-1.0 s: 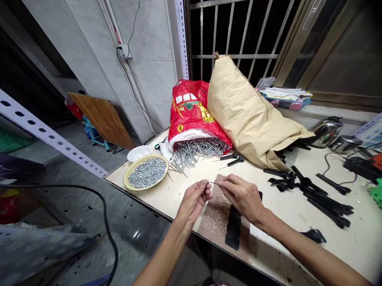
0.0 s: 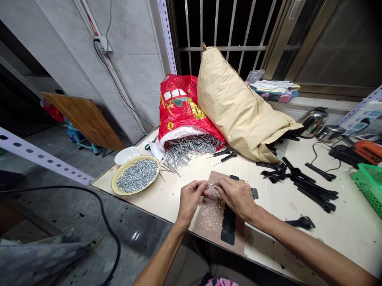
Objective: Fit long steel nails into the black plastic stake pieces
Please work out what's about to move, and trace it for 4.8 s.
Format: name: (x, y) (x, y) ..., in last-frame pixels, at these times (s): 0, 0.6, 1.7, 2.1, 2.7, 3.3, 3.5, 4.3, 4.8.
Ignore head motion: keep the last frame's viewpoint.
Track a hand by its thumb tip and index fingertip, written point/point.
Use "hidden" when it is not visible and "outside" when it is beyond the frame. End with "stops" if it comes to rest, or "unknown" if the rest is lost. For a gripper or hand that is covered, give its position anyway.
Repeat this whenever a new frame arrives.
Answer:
black plastic stake with nail: (235, 190) (234, 192) (233, 195) (232, 195) (232, 193) (228, 196) (230, 193) (260, 184) (258, 210)
left hand: (207, 184)/(209, 185) (208, 184)/(209, 185) (208, 187)/(209, 189) (206, 187)/(207, 190) (205, 187)/(205, 189) (204, 187)/(204, 190) (204, 186)/(204, 189) (214, 200)/(214, 193) (214, 201)/(214, 193)
right hand: (218, 187)/(219, 188) (217, 188)/(216, 188) (216, 191)/(213, 191) (213, 194)/(213, 189) (216, 190)/(218, 193) (211, 192)/(212, 192) (215, 191)/(214, 194) (245, 181)/(245, 183) (242, 203)/(239, 207)

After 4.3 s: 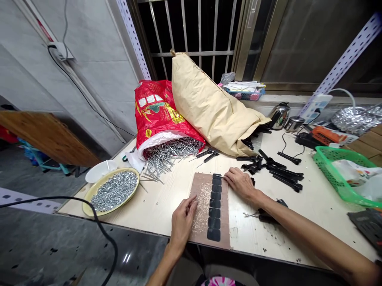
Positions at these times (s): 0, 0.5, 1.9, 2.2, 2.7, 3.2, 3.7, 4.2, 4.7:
black plastic stake with nail: (238, 180) (237, 205) (266, 209) (274, 229) hidden hidden hidden hidden hidden
black plastic stake with nail: (211, 156) (211, 156) (211, 156) (211, 156) (210, 160) (198, 192) (201, 190) (208, 191) (210, 191)
left hand: (196, 203)/(197, 196) (197, 204)/(198, 196) (195, 204)/(197, 197) (185, 204)/(187, 197) (153, 211)/(157, 206) (160, 200)/(163, 200) (170, 196)/(173, 195) (176, 195)/(180, 194) (181, 195)/(185, 197)
right hand: (226, 179)/(227, 180) (225, 200)/(222, 205) (247, 208)/(249, 209) (211, 167)/(209, 167) (203, 163)/(200, 162) (183, 195)/(178, 193) (185, 196)/(181, 194) (191, 195)/(189, 195) (194, 194)/(193, 195)

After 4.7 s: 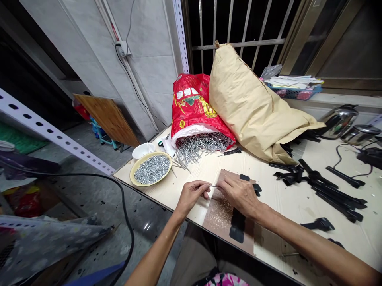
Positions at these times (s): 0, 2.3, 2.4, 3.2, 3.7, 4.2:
black plastic stake with nail: (239, 188) hidden hidden (255, 189) stops

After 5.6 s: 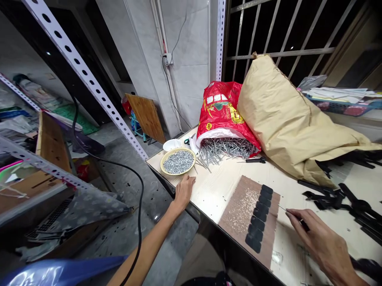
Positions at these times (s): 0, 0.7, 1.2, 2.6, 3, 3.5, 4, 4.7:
black plastic stake with nail: (291, 217) (256, 208) (259, 215) (259, 216) (263, 213) (263, 213) (267, 208) (268, 209)
left hand: (194, 181)/(196, 180) (227, 189)/(225, 189) (230, 195)/(227, 195) (233, 194)/(230, 194) (236, 195)/(233, 193) (239, 195)/(236, 194) (239, 189)/(235, 190) (238, 189)/(236, 191)

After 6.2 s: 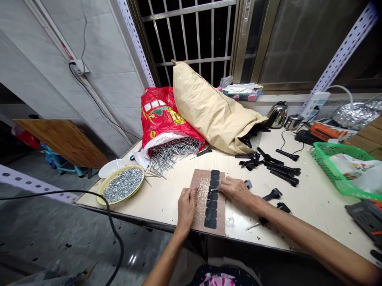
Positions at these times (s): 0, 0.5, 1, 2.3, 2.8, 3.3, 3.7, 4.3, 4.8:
black plastic stake with nail: (235, 187) (236, 184) (237, 181) (271, 196) hidden hidden hidden hidden hidden
black plastic stake with nail: (272, 195) (272, 195) (272, 195) (296, 205) hidden hidden hidden hidden hidden
bunch of black stakes with nails: hidden hidden hidden (283, 211) (283, 193) outside hidden hidden hidden
bunch of black plastic stakes: (283, 176) (283, 176) (283, 176) (283, 176) (283, 176) (283, 176) (283, 176) (271, 182) (249, 174)

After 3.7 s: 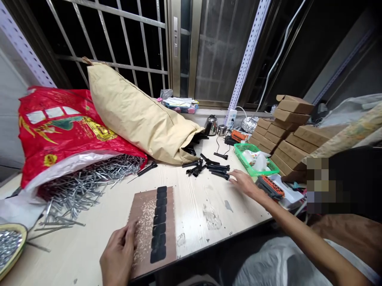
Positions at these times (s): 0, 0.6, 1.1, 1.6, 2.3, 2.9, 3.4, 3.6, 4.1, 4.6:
bunch of black plastic stakes: (220, 174) (213, 186) (194, 186) (183, 195) (180, 197) (184, 195) (164, 198) (150, 201) (107, 228) (35, 264)
black plastic stake: hidden hidden hidden (225, 170) (223, 175) (194, 194) hidden hidden hidden hidden
black plastic stake: hidden hidden hidden hidden (214, 166) (214, 166) (211, 169) (210, 170) (119, 218) hidden
left hand: (134, 227)/(136, 225) (197, 206)/(199, 193) (199, 187)/(198, 180) (194, 191)/(193, 191) (192, 195)/(188, 189) (193, 191)/(194, 188) (182, 196)/(177, 192) (171, 197)/(169, 197) (126, 225)/(131, 222) (69, 250)/(77, 248)
right hand: (231, 180)/(229, 176) (213, 190)/(211, 189) (216, 166)/(215, 168) (215, 175)/(214, 175) (223, 170)/(222, 173) (195, 200)/(192, 192) (217, 169)/(213, 167) (210, 174)/(208, 172) (138, 209)/(128, 212) (140, 183)/(143, 183)

